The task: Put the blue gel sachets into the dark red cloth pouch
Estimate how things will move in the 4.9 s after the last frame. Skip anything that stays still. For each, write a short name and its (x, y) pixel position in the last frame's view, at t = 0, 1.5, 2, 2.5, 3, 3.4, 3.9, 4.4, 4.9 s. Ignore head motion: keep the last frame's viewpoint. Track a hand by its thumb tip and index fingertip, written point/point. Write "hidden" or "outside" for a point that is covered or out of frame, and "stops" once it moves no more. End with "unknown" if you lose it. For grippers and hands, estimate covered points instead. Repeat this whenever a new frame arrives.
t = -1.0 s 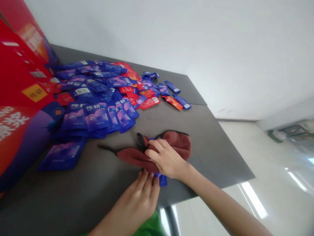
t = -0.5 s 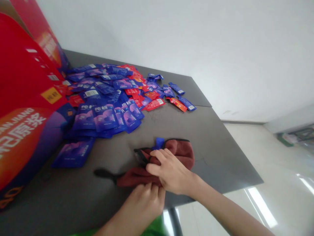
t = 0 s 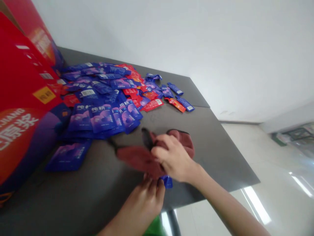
dark red cloth with black trim: (153, 154) (179, 126) (170, 128) (171, 128) (168, 133) (191, 119) (190, 120) (216, 118) (249, 124)
blue gel sachet: (166, 177) (157, 163) (157, 160) (158, 159) (159, 159) (97, 106) (99, 112) stops
left hand: (154, 189)/(160, 183) (141, 183)/(154, 174) (146, 184)/(156, 175) (146, 183)/(158, 173) (153, 180)/(162, 174) (91, 114)/(94, 118) (95, 113)/(90, 107) (124, 96)/(120, 87) (170, 96)/(169, 92)
right hand: (155, 153)/(151, 153) (189, 130)/(183, 125) (159, 128)/(156, 127) (159, 128)/(156, 127) (159, 134)/(154, 134) (201, 119)/(197, 117) (201, 120)/(197, 118) (230, 122)/(225, 119) (261, 132)/(257, 130)

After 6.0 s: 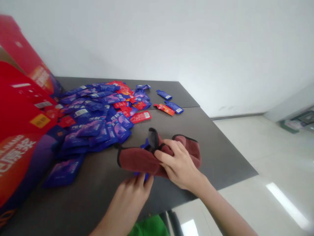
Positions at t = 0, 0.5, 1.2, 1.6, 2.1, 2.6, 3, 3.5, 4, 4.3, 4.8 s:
dark red cloth with black trim: (158, 157) (154, 161) (148, 142) (136, 171) (151, 139) (139, 153) (145, 149) (145, 161) (151, 139) (151, 146) (150, 162)
blue gel sachet: (143, 163) (148, 158) (150, 168) (150, 169) (149, 166) (153, 172) (153, 173) (149, 163) (153, 169) (153, 171) (155, 170)
left hand: (135, 187)/(149, 179) (131, 185)/(144, 179) (147, 194)/(152, 185) (137, 193)/(149, 182) (144, 195)/(151, 185) (147, 196)/(153, 186) (148, 197)/(154, 187) (148, 196)/(153, 191) (146, 197)/(155, 190) stops
right hand: (160, 160)/(153, 157) (147, 164)/(145, 165) (138, 144)/(138, 141) (142, 168)/(141, 152) (143, 142)/(144, 142) (131, 157)/(132, 145) (135, 153)/(138, 152) (136, 172)/(138, 169) (144, 141)/(147, 143) (139, 150)/(139, 149) (142, 167)/(144, 167)

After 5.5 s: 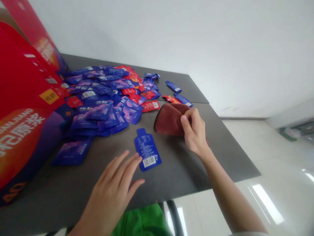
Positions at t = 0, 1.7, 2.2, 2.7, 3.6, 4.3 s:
dark red cloth with black trim: (176, 123) (188, 131) (201, 122) (205, 121) (214, 122) (218, 122)
blue gel sachet: hidden hidden hidden hidden (151, 92) (181, 98)
right hand: (182, 116)/(183, 121) (183, 121)/(181, 123) (211, 117)/(207, 118) (215, 116)/(211, 117) (223, 117)/(219, 118) (232, 117)/(229, 117)

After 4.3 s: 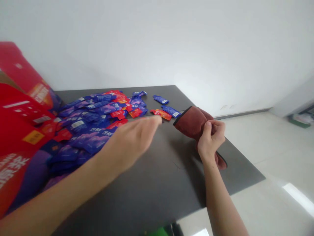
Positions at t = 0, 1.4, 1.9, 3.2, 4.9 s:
dark red cloth with black trim: (199, 129) (138, 188) (133, 189) (150, 178) (137, 179)
blue gel sachet: (145, 118) (131, 181) (146, 174) (156, 185) (143, 175)
left hand: (152, 130)/(159, 123) (122, 234)/(135, 223) (141, 221)/(149, 212) (149, 215)/(154, 208) (113, 203)/(129, 196)
right hand: (210, 122)/(208, 123) (122, 205)/(119, 202) (132, 192)/(127, 177) (143, 184)/(140, 184) (131, 181)/(125, 181)

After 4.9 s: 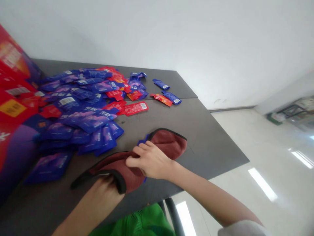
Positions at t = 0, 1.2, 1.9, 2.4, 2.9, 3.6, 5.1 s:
dark red cloth with black trim: (140, 161) (153, 130) (178, 122) (181, 126) (185, 124) (207, 117) (157, 134)
blue gel sachet: (143, 157) (147, 156) (131, 140) (76, 124) stops
blue gel sachet: hidden hidden hidden hidden hidden (116, 82) (149, 160)
left hand: (115, 181)/(130, 175) (137, 181)/(146, 171) (108, 154)/(109, 160) unknown
right hand: (134, 162)/(127, 161) (141, 131)/(138, 130) (178, 115)/(175, 117) (180, 117)/(178, 119) (185, 116)/(182, 117) (219, 117)/(217, 117) (146, 129)/(145, 130)

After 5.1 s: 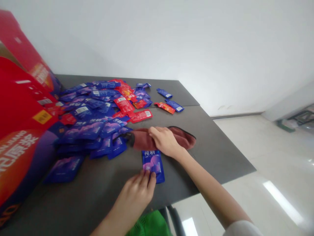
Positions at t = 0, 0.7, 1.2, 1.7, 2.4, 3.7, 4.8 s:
dark red cloth with black trim: (161, 139) (165, 142) (165, 151) (160, 159) (169, 140) (171, 144) (166, 165)
blue gel sachet: (153, 164) (155, 169) (157, 172) (158, 167) (157, 164) (159, 166) (162, 165)
left hand: (143, 183)/(154, 174) (145, 189)/(156, 179) (149, 189)/(158, 180) (147, 189)/(157, 182) (152, 186)/(161, 180) (152, 188)/(162, 181) (154, 190)/(161, 186)
right hand: (151, 135)/(149, 135) (147, 144)/(145, 145) (147, 151)/(145, 153) (146, 162)/(142, 163) (151, 138)/(150, 138) (156, 143)/(151, 142) (153, 165)/(149, 165)

